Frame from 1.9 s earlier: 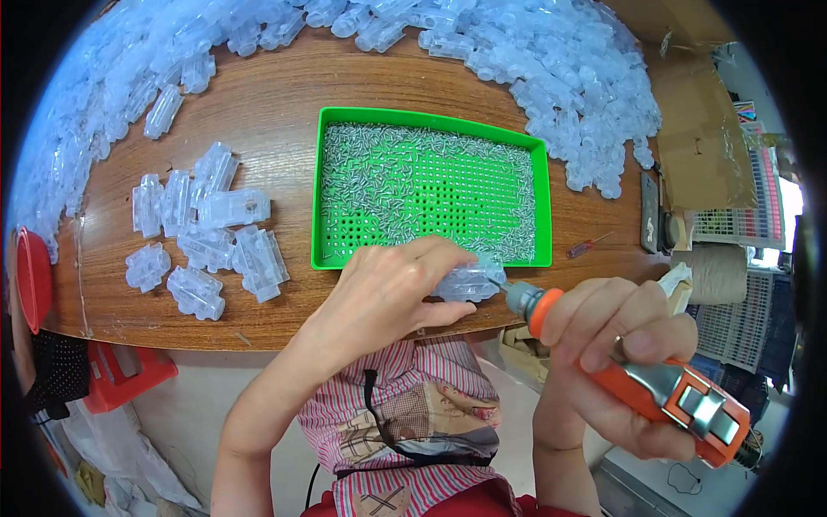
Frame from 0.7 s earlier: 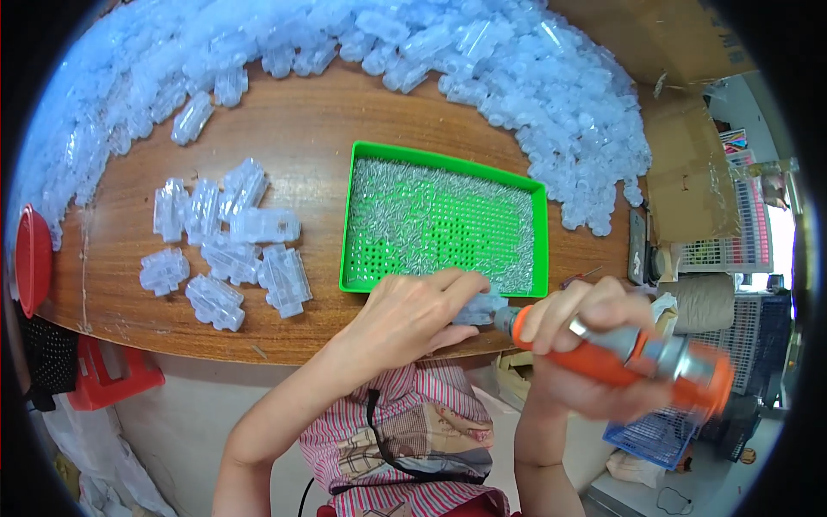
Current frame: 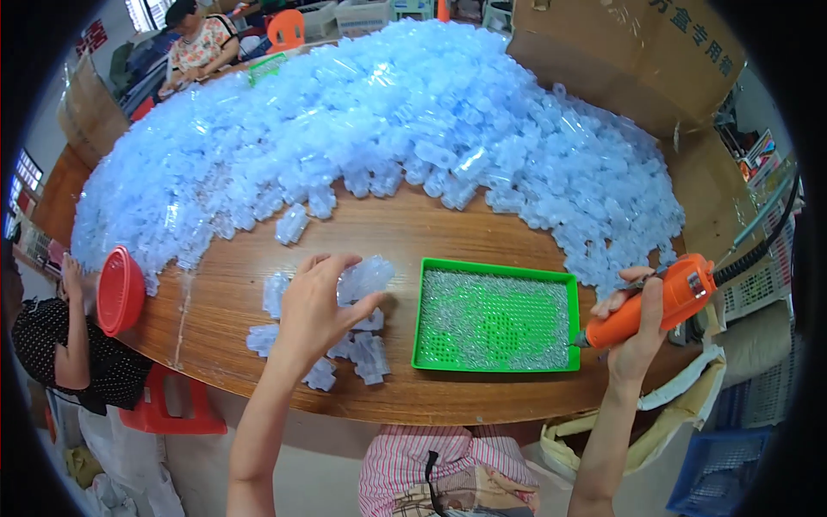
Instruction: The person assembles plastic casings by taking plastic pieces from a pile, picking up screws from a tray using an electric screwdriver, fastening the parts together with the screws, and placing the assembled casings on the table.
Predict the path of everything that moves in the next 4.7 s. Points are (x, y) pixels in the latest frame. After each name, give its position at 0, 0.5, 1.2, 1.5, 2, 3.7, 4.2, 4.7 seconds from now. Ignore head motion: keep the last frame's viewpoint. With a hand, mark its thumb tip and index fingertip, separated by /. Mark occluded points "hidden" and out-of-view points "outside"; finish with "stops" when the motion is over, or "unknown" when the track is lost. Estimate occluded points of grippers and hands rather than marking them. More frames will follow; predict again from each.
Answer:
orange electric screwdriver: (649, 306) (648, 312) (642, 317) (646, 323) (611, 323) (567, 417) (557, 421) (654, 328)
clear plastic casing: (366, 278) (356, 291) stops
clear plastic casing: (292, 224) (287, 219) (451, 309) (492, 338) (511, 373) (507, 373) (512, 373) (505, 384)
left hand: (376, 301)/(357, 267) (336, 259)/(319, 231) (426, 301)/(446, 293) (468, 322)/(483, 316) (504, 401)/(506, 367) (503, 394)/(501, 362) (506, 395)/(505, 363) (483, 392)/(499, 382)
right hand: (653, 282)/(630, 274) (656, 291)/(631, 283) (648, 301)/(621, 286) (659, 309)/(622, 292) (630, 325)/(581, 293) (558, 462)/(564, 394) (539, 469)/(549, 398) (698, 316)/(643, 293)

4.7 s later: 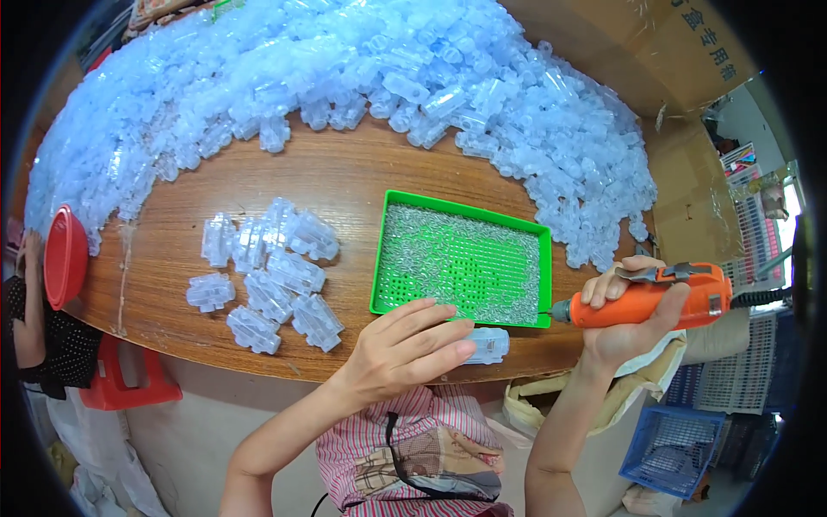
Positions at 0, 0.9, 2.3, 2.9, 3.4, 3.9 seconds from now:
orange electric screwdriver: (642, 299) (634, 283) (633, 295) (597, 269) (588, 273) (604, 355)
clear plastic casing: (479, 345) (247, 242) stops
clear plastic casing: hidden hidden (387, 338) (456, 334) (462, 336) (468, 336)
left hand: (453, 353)/(475, 343) (229, 191)/(221, 169) (393, 363)/(416, 299) (453, 358)/(468, 308) (461, 353)/(462, 294) (466, 354)/(457, 290)
right hand: (688, 294)/(632, 260) (658, 267)/(623, 249) (651, 285)/(602, 261) (606, 261)/(559, 236) (606, 272)/(550, 242) (668, 417)/(615, 324)

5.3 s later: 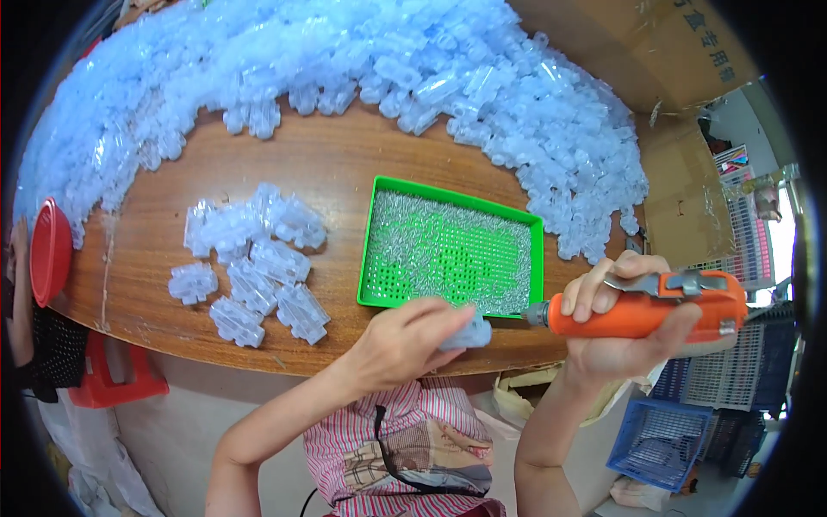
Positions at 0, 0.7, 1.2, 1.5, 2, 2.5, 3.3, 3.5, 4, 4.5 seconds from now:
orange electric screwdriver: (640, 308) (634, 291) (628, 288) (629, 291) (625, 292) (627, 302) (589, 257) (588, 258) (586, 257) (589, 366)
clear plastic casing: (463, 331) (193, 198) (328, 250) stops
clear plastic casing: hidden hidden hidden hidden (198, 144) (328, 251) (418, 345) (437, 347) (449, 330) (461, 323)
left hand: (452, 347)/(465, 315) (219, 205)/(164, 168) (330, 277)/(332, 221) (198, 136)/(172, 116) (195, 170)/(168, 117) (246, 284)/(319, 191) (450, 373)/(441, 319) (457, 370)/(455, 321) (456, 347)/(455, 308) (453, 336)/(457, 306)
right hand: (700, 321)/(628, 261) (661, 280)/(622, 257) (651, 274)/(615, 254) (653, 276)/(618, 256) (650, 280)/(613, 261) (647, 295)/(606, 269) (601, 250)/(553, 222) (603, 251)/(553, 220) (603, 252)/(553, 225) (630, 452)/(586, 342)

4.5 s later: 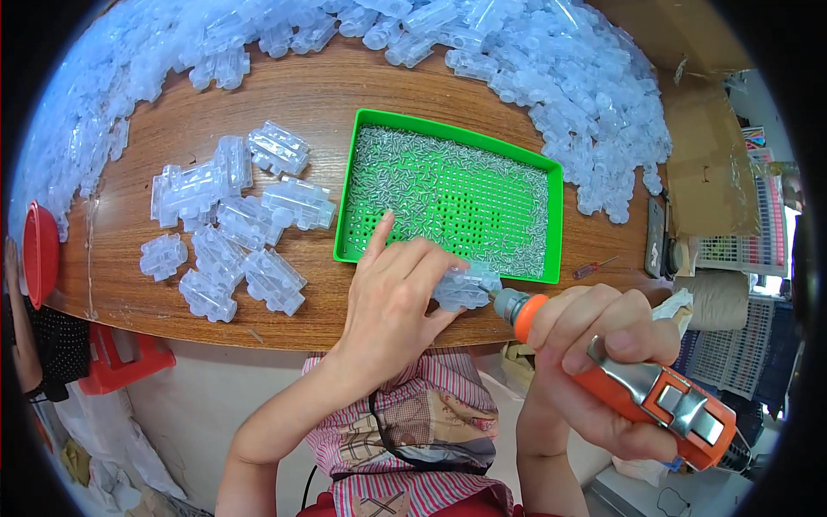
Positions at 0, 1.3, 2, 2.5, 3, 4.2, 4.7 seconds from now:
orange electric screwdriver: (620, 377) (684, 278) (668, 265) (665, 272) (658, 262) (645, 239) (624, 218)
clear plastic casing: (465, 284) (453, 314) (237, 216) (243, 210) stops
clear plastic casing: hidden hidden hidden (154, 85) (180, 108) (422, 351) (439, 340)
left hand: (452, 305)/(456, 271) (421, 317)/(425, 314) (267, 249)/(212, 179) (160, 98)/(133, 75) (165, 129)/(149, 95) (407, 362)/(423, 329) (429, 363)/(453, 303)
right hand: (649, 489)/(623, 348) (738, 294)/(673, 227) (697, 255)/(657, 220) (692, 264)/(652, 232) (689, 257)/(646, 221) (661, 227)/(605, 191) (640, 211)/(577, 177)

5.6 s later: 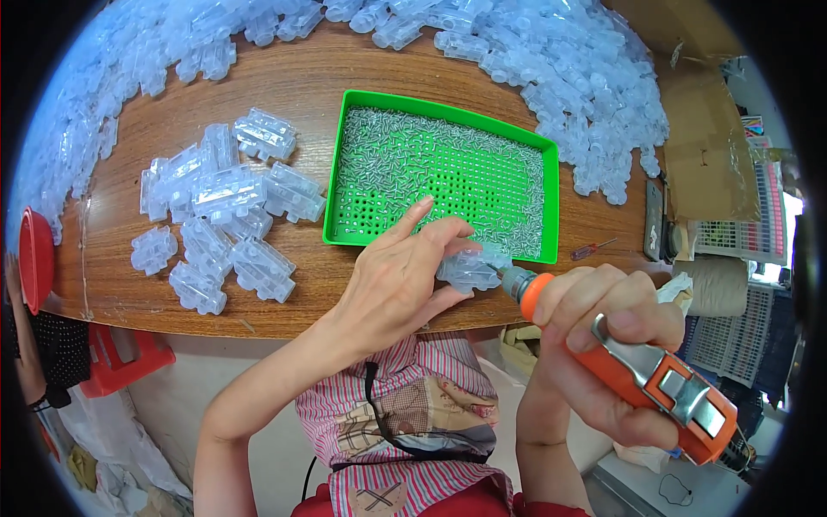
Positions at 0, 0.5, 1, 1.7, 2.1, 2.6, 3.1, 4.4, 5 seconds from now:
orange electric screwdriver: (623, 362) (568, 379) (694, 297) (678, 245) (672, 237) (669, 241) (670, 252) (623, 203) (632, 379)
clear plastic casing: (473, 266) (478, 267) (475, 275) (191, 185) (171, 143) (252, 157) stops
clear plastic casing: hidden hidden hidden hidden hidden (163, 79) (171, 70) (423, 313) (455, 265)
left hand: (462, 289)/(465, 228) (467, 292)/(473, 241) (453, 301)/(473, 268) (236, 218)/(174, 183) (203, 162)/(170, 119) (177, 73)/(160, 74) (167, 85)/(144, 84) (406, 338)/(429, 273) (425, 285)/(445, 243)
right hand: (652, 473)/(625, 330) (562, 500)/(566, 348) (763, 339)/(704, 234) (713, 237)/(664, 193) (704, 232)/(658, 192) (700, 232)/(657, 199) (700, 244)/(655, 204) (642, 199)/(575, 160) (648, 501)/(645, 365)

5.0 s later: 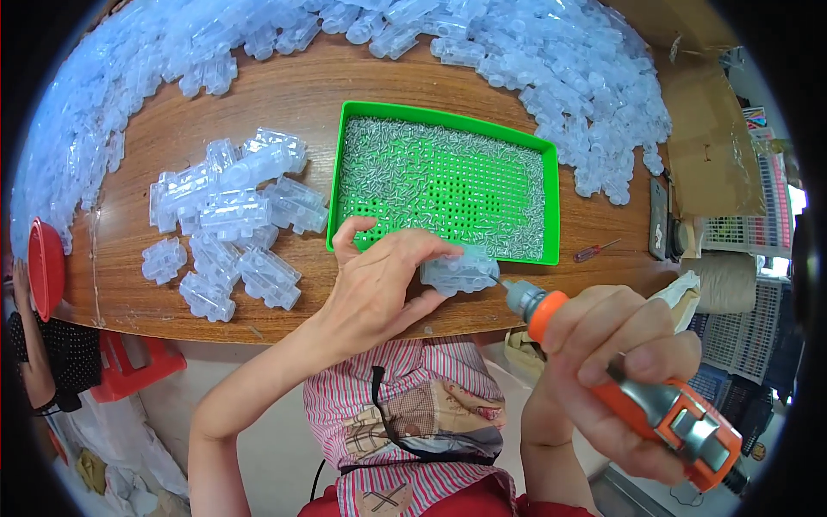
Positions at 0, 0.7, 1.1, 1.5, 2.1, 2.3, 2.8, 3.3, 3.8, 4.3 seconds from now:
orange electric screwdriver: (627, 381) (563, 381) (604, 348) (675, 231) (666, 228) (668, 234) (666, 235) (664, 240) (662, 246) (667, 258)
clear plastic casing: (460, 270) (472, 272) (474, 270) (424, 321) (189, 189) (173, 193) (175, 217) (175, 217) (175, 217) hidden
clear plastic casing: hidden hidden hidden hidden hidden hidden hidden (146, 107) (167, 128) (218, 152)
left hand: (430, 290)/(448, 249) (450, 294)/(452, 256) (451, 293)/(464, 247) (390, 340)/(406, 359) (180, 207)/(160, 183) (164, 212)/(141, 186) (145, 125)/(141, 116) (150, 123)/(131, 88) (173, 140)/(148, 136) (205, 197)/(188, 146)
right hand: (643, 503)/(638, 368) (555, 504)/(542, 359) (649, 457)/(604, 286) (715, 226)/(654, 182) (700, 218)/(655, 183) (697, 222)/(657, 189) (692, 221)/(654, 189) (694, 232)/(650, 198) (687, 239)/(644, 201) (692, 255)/(646, 215)

